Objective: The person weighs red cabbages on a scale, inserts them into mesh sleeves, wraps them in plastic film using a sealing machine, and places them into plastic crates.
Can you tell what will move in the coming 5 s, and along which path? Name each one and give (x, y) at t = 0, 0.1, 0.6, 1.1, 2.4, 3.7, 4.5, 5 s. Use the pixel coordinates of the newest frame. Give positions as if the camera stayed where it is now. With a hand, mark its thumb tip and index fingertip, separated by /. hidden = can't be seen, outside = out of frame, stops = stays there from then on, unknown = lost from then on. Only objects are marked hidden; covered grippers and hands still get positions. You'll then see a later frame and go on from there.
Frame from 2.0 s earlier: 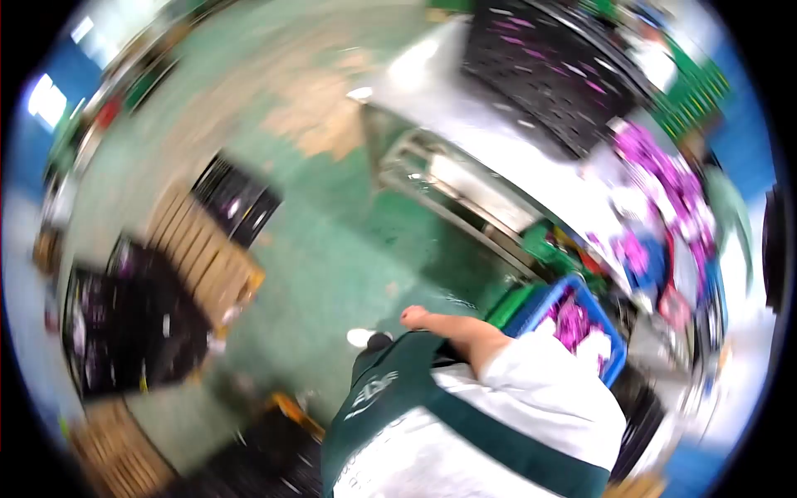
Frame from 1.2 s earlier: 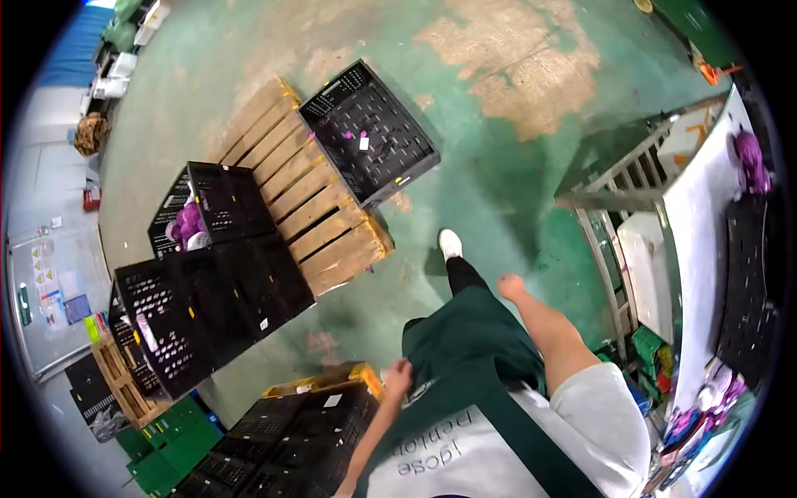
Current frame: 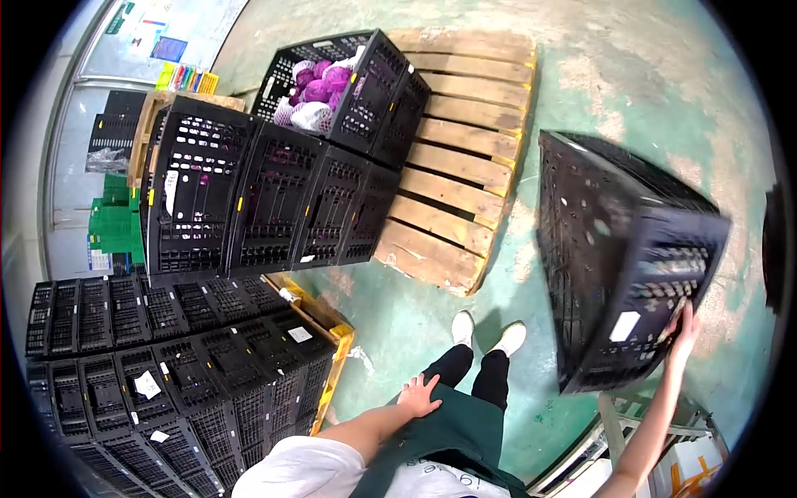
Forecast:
black plastic crate: (623, 255) (609, 282) (569, 326) (483, 486) outside outside outside outside
left hand: (440, 401)/(437, 375) (438, 401)/(437, 376) (424, 391)/(421, 377) (383, 368)/(379, 363) outside outside outside outside
right hand: (680, 307)/(671, 314) (669, 349)/(660, 349) (573, 391)/(568, 390) outside outside outside outside outside

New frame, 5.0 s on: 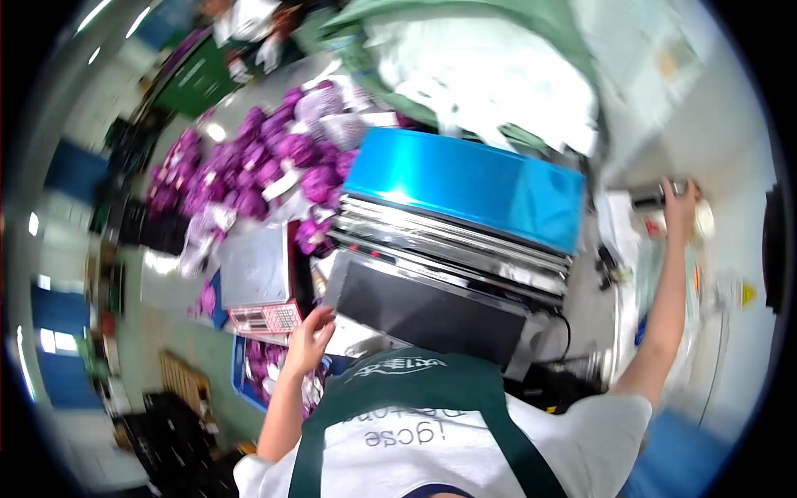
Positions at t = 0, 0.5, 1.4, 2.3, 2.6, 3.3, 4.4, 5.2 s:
steel thermos bottle: (658, 197) (641, 196) (648, 194) stops
red cabbage: (314, 237) (314, 237) (203, 249) (167, 267) (167, 267) (209, 263) (229, 274) (229, 274)
red cabbage: hidden (319, 228) (326, 229) (251, 258) stops
left hand: (332, 327)/(330, 312) (292, 282)/(286, 266) (234, 262)/(221, 234) (253, 290)/(235, 284) (287, 325)/(285, 314) (222, 259)/(220, 254) unknown
right hand: (665, 183)/(688, 178) (661, 159)/(684, 154) (319, 234)/(308, 214) (247, 277)/(246, 235) (258, 240)/(253, 211) (258, 11)/outside unknown

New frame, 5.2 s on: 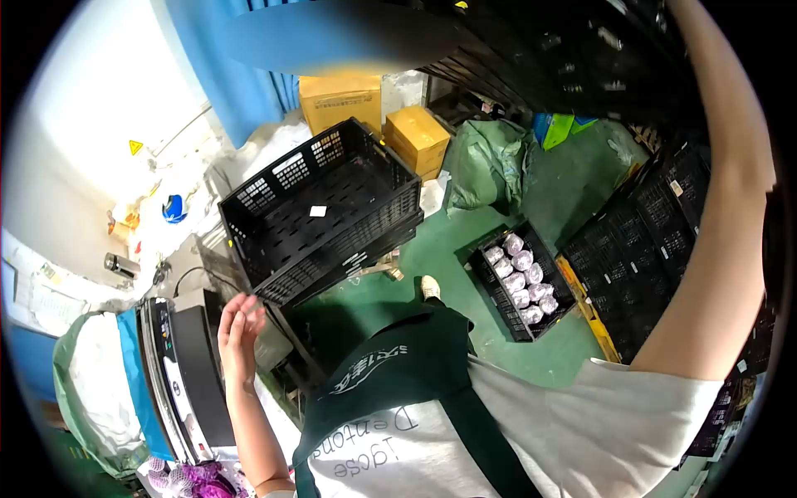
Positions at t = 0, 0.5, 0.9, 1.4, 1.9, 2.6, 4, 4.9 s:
black plastic crate: hidden (493, 48) (430, 67) (429, 106) hidden hidden hidden hidden

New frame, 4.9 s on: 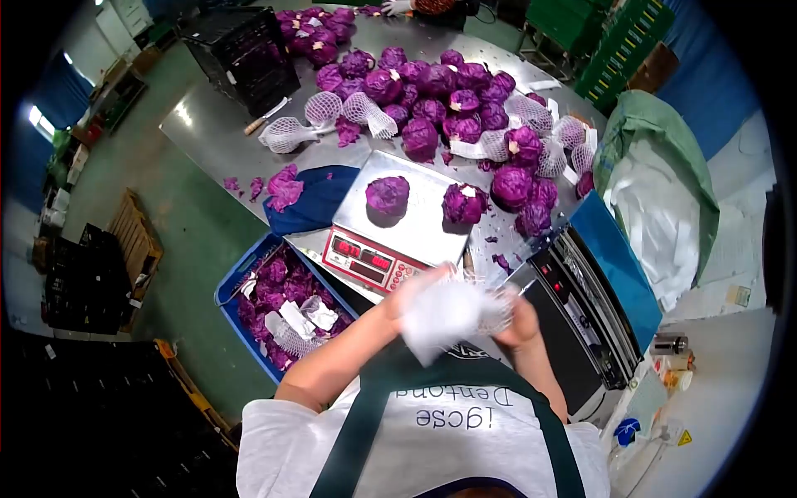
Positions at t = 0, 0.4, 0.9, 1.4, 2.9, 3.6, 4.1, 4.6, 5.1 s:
red cabbage: (463, 204) (463, 204) (463, 204) (440, 216) (433, 209) (432, 211) (430, 216) stops
white foam mesh sleeve: (451, 315) (509, 291) (465, 222) (417, 206) (407, 210) (412, 206) (409, 210) stops
left hand: (446, 282)/(471, 285) (482, 260)/(498, 263) (412, 215)/(406, 201) (369, 193)/(364, 188) (392, 227)/(406, 225) (401, 212)/(369, 190) (379, 213)/(351, 194) (161, 411)/(157, 409) (137, 446)/(149, 446)
right hand: (515, 288)/(491, 291) (544, 276)/(525, 268) (520, 204)/(518, 214) (467, 184)/(463, 194) (448, 234)/(437, 228) (434, 216)/(447, 199) (432, 230)/(453, 212) (434, 224)/(452, 209) (433, 231)/(455, 213)

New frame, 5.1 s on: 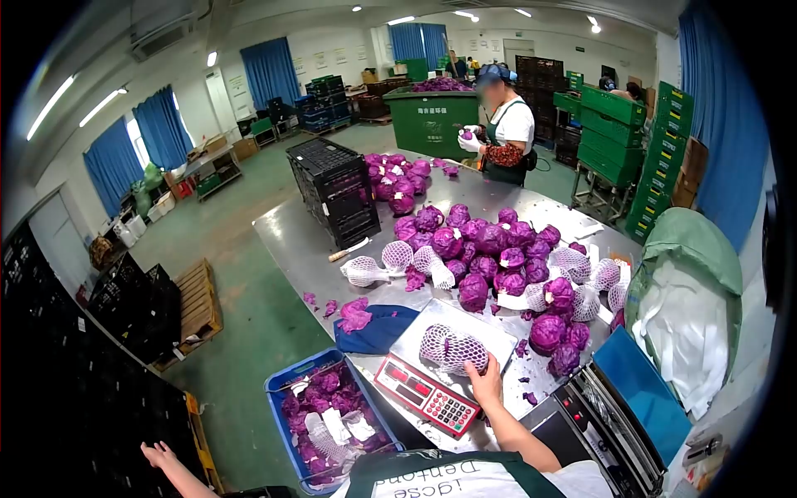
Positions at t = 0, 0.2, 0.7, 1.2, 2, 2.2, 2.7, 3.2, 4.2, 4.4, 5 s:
red cabbage: (438, 345) (438, 345) (437, 345) (437, 343) (437, 344) (436, 344) (436, 344) (455, 339) (664, 382) stops
red cabbage: (468, 356) (468, 356) (467, 356) (467, 354) (467, 355) (467, 356) (469, 355) (473, 364) (646, 400) stops
white foam mesh sleeve: (453, 350) (453, 350) (452, 351) (453, 349) (452, 349) (452, 351) (453, 350) (464, 352) (654, 390) stops
clear plastic film: hidden hidden hidden hidden hidden hidden hidden hidden (631, 423) (630, 421) (650, 421)
left hand: (139, 439)/(149, 447) (144, 411)/(148, 412) (238, 351)/(238, 353) (228, 453)/(226, 460) (299, 400)/(290, 391) (271, 381)/(259, 379) (406, 337)/(394, 325) (457, 338)/(452, 321) (655, 356)/(657, 348) (613, 382)/(625, 390) (625, 381)/(625, 386)
right hand: (467, 365)/(489, 353) (467, 365)/(489, 354) (467, 366)/(487, 355) (467, 367)/(488, 355) (467, 366)/(488, 353) (466, 368)/(487, 355) (466, 367)/(489, 355) (470, 364)/(487, 357) (658, 415)/(662, 411) (652, 447)/(653, 437) (666, 468)/(661, 469)

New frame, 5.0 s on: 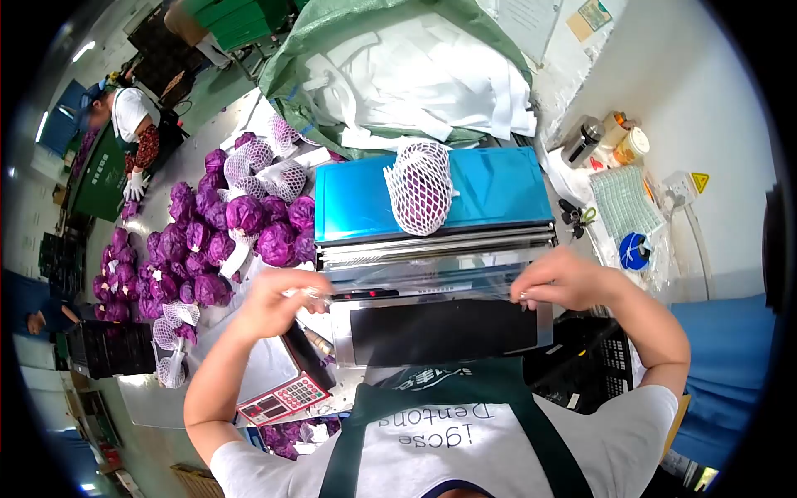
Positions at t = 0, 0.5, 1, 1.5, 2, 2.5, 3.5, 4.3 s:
red cabbage: (421, 171) (422, 164) (418, 254) (411, 343) (403, 346) (386, 346) (462, 409) (439, 472)
red cabbage: (421, 208) (422, 206) (432, 236) (424, 377) (416, 378) (395, 378) (431, 409) (386, 454)
white foam mesh sleeve: (420, 188) (422, 186) (428, 235) (421, 358) (414, 361) (393, 359) (446, 408) (412, 461)
clear plastic film: (421, 276) (423, 197) (416, 246) (417, 354) (415, 360) (406, 359) (448, 400) (410, 459)
left hand: (314, 291)/(324, 291) (394, 214)/(393, 158) (403, 277)/(414, 246) (368, 341)/(408, 381) (346, 365)/(359, 381) (332, 353)/(342, 368) (441, 379)/(453, 388) (407, 438)/(414, 440)
right hand: (528, 296)/(523, 297) (458, 208)/(455, 151) (461, 280)/(439, 226) (485, 335)/(447, 371) (510, 352)/(500, 367) (439, 387)/(443, 376) (495, 373)/(487, 382) (392, 410)/(401, 406)

